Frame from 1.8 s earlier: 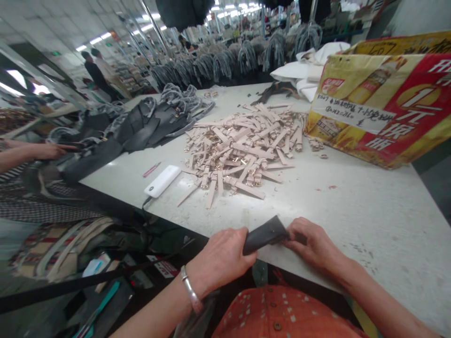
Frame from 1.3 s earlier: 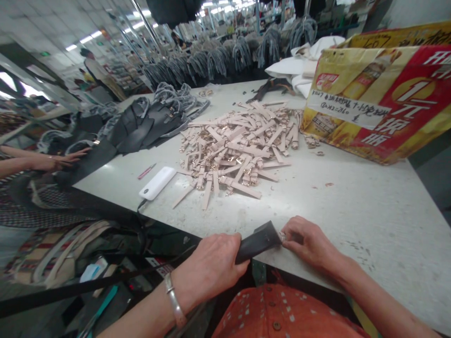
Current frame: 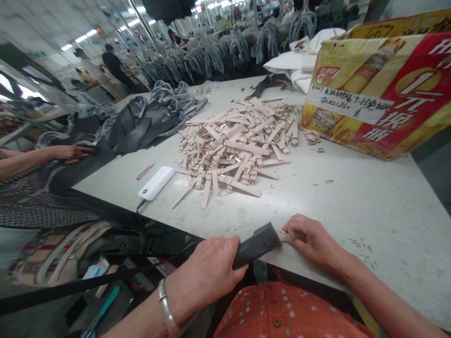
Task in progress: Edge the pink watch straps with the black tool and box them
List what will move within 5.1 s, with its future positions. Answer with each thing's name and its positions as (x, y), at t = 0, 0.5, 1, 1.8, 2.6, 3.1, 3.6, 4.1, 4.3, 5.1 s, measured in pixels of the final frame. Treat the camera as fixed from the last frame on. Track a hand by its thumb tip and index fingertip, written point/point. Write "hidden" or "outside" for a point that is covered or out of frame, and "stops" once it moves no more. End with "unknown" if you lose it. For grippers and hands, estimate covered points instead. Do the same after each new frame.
black handheld trimming tool: (253, 247) (250, 233) (257, 229) (244, 236) (221, 233) (211, 233) (224, 238) (239, 239) (243, 237) (243, 234)
pink buckled strap: (295, 238) (294, 236) (296, 236) (286, 237) (352, 175) (360, 173) stops
pink buckled strap: (241, 187) (241, 187) (241, 187) (241, 187) (241, 187) (238, 185) (288, 225) stops
left hand: (242, 261)/(236, 258) (242, 254)/(235, 251) (249, 248)/(242, 247) (236, 254)/(230, 251) (215, 253)/(211, 253) (206, 252)/(204, 252) (218, 260)/(215, 257) (230, 254)/(226, 252) (234, 251)/(229, 248) (234, 249)/(228, 246)
right hand: (293, 239)/(294, 244) (297, 238)/(296, 244) (296, 238)/(295, 240) (280, 237)/(279, 237) (338, 176)/(341, 167) (243, 192)/(237, 187) (300, 230)/(290, 226) (274, 229)/(270, 225) (275, 228)/(271, 227) (274, 227)/(273, 231)

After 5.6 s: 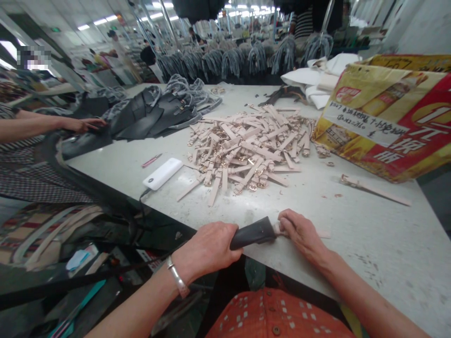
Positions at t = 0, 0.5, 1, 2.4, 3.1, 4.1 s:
black handheld trimming tool: (249, 235) (249, 231) (251, 232) (254, 229) (255, 231) (265, 213)
left hand: (240, 249)/(234, 244) (240, 245)/(234, 241) (241, 245)/(235, 241) (245, 244)/(237, 240) (245, 245)/(237, 241) (258, 226)/(248, 223)
right hand: (282, 222)/(281, 226) (287, 231)/(279, 222) (288, 235)/(284, 233) (296, 227)/(294, 227) (298, 240)/(293, 233) (301, 238)/(292, 228)

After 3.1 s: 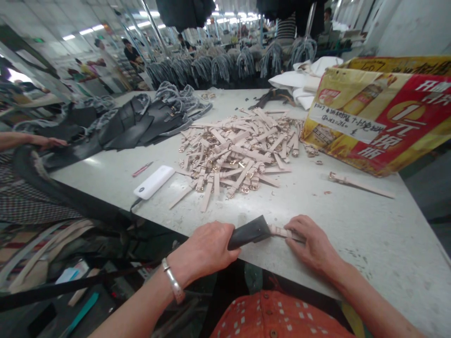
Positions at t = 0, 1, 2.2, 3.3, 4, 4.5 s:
black handheld trimming tool: (247, 234) (256, 215) (240, 242) (255, 248) (227, 238) (229, 240)
pink buckled strap: (292, 236) (290, 231) (288, 249) (296, 245) (347, 194) (357, 189)
left hand: (237, 248)/(230, 245) (249, 229)/(240, 227) (228, 259)/(223, 256) (243, 264)/(237, 261) (219, 256)/(215, 254) (219, 261)/(216, 257)
right hand: (291, 239)/(285, 233) (294, 237)/(285, 228) (289, 250)/(282, 250) (291, 251)/(283, 243) (343, 194)/(345, 187) (259, 178)/(261, 176)

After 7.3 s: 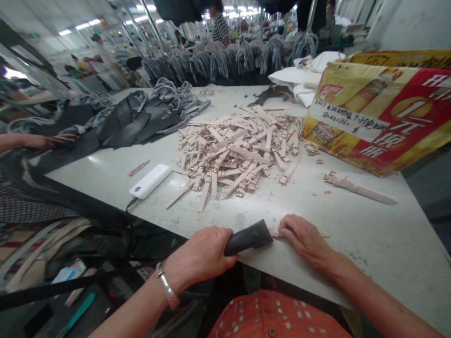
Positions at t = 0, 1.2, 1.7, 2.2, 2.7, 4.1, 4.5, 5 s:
black handheld trimming tool: (246, 238) (259, 236) (251, 238) (254, 226) (264, 241) (278, 238) (268, 219) (273, 229)
pink buckled strap: (297, 235) (302, 233) (300, 236) (295, 236) (301, 236) (307, 234) (301, 233) (305, 233)
left hand: (234, 256)/(230, 253) (250, 253)/(242, 247) (243, 254)/(236, 250) (248, 243)/(240, 240) (250, 253)/(245, 246) (260, 249)/(262, 241) (257, 233)/(250, 228) (261, 242)/(255, 235)
right hand: (282, 230)/(284, 235) (284, 224)/(285, 230) (297, 238)/(290, 233) (296, 238)/(290, 236) (299, 238)/(289, 234) (299, 237)/(291, 214) (301, 236)/(292, 213) (300, 236)/(292, 221)

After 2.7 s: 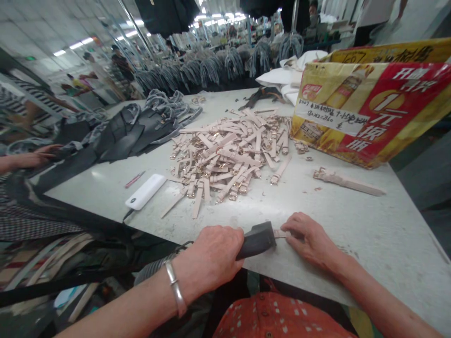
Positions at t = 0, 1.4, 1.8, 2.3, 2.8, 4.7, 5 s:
black handheld trimming tool: (253, 243) (267, 238) (257, 220) (263, 230) (243, 234) (222, 243) (225, 244)
pink buckled strap: (290, 235) (296, 231) (289, 231) (294, 232) (291, 233) (341, 190) (341, 190)
pink buckled strap: (281, 168) (281, 168) (281, 168) (281, 168) (281, 168) (277, 186) (276, 219)
left hand: (239, 255)/(235, 249) (249, 251)/(252, 243) (247, 236)/(240, 231) (250, 244)/(245, 238) (233, 251)/(227, 248) (218, 263)/(212, 260) (220, 263)/(214, 262)
right hand: (290, 237)/(281, 233) (291, 236)/(281, 214) (292, 235)/(282, 213) (291, 235)/(283, 220) (292, 238)/(284, 230) (270, 189)/(269, 184) (268, 224)/(268, 223)

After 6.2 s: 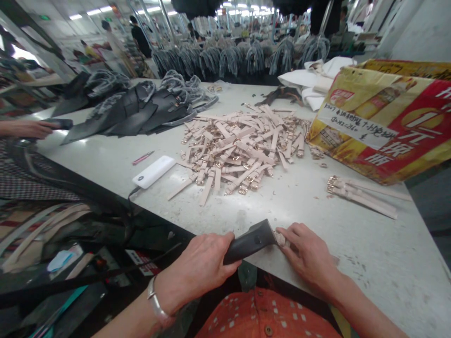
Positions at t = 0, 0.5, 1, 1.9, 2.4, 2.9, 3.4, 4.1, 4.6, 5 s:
black handheld trimming tool: (247, 243) (256, 235) (253, 240) (253, 236) (252, 234) (262, 226) (262, 229) (254, 238) (271, 250) (272, 249)
pink buckled strap: (293, 246) (298, 244) (294, 249) (289, 239) (290, 238) (292, 240) (297, 243) (300, 251) stops
left hand: (238, 260)/(231, 255) (247, 251)/(238, 245) (242, 256)/(235, 251) (243, 253)/(236, 248) (243, 250)/(234, 247) (254, 240)/(245, 237) (254, 245)/(244, 239) (241, 252)/(234, 249) (252, 266)/(253, 257) (252, 263)/(254, 253)
right hand: (283, 245)/(277, 234) (293, 245)/(282, 239) (287, 247)/(280, 240) (283, 232)/(284, 238) (286, 230)/(286, 237) (291, 232)/(287, 233) (288, 237)/(287, 243) (294, 250)/(290, 246) (296, 252)/(289, 246) (298, 254)/(294, 233)

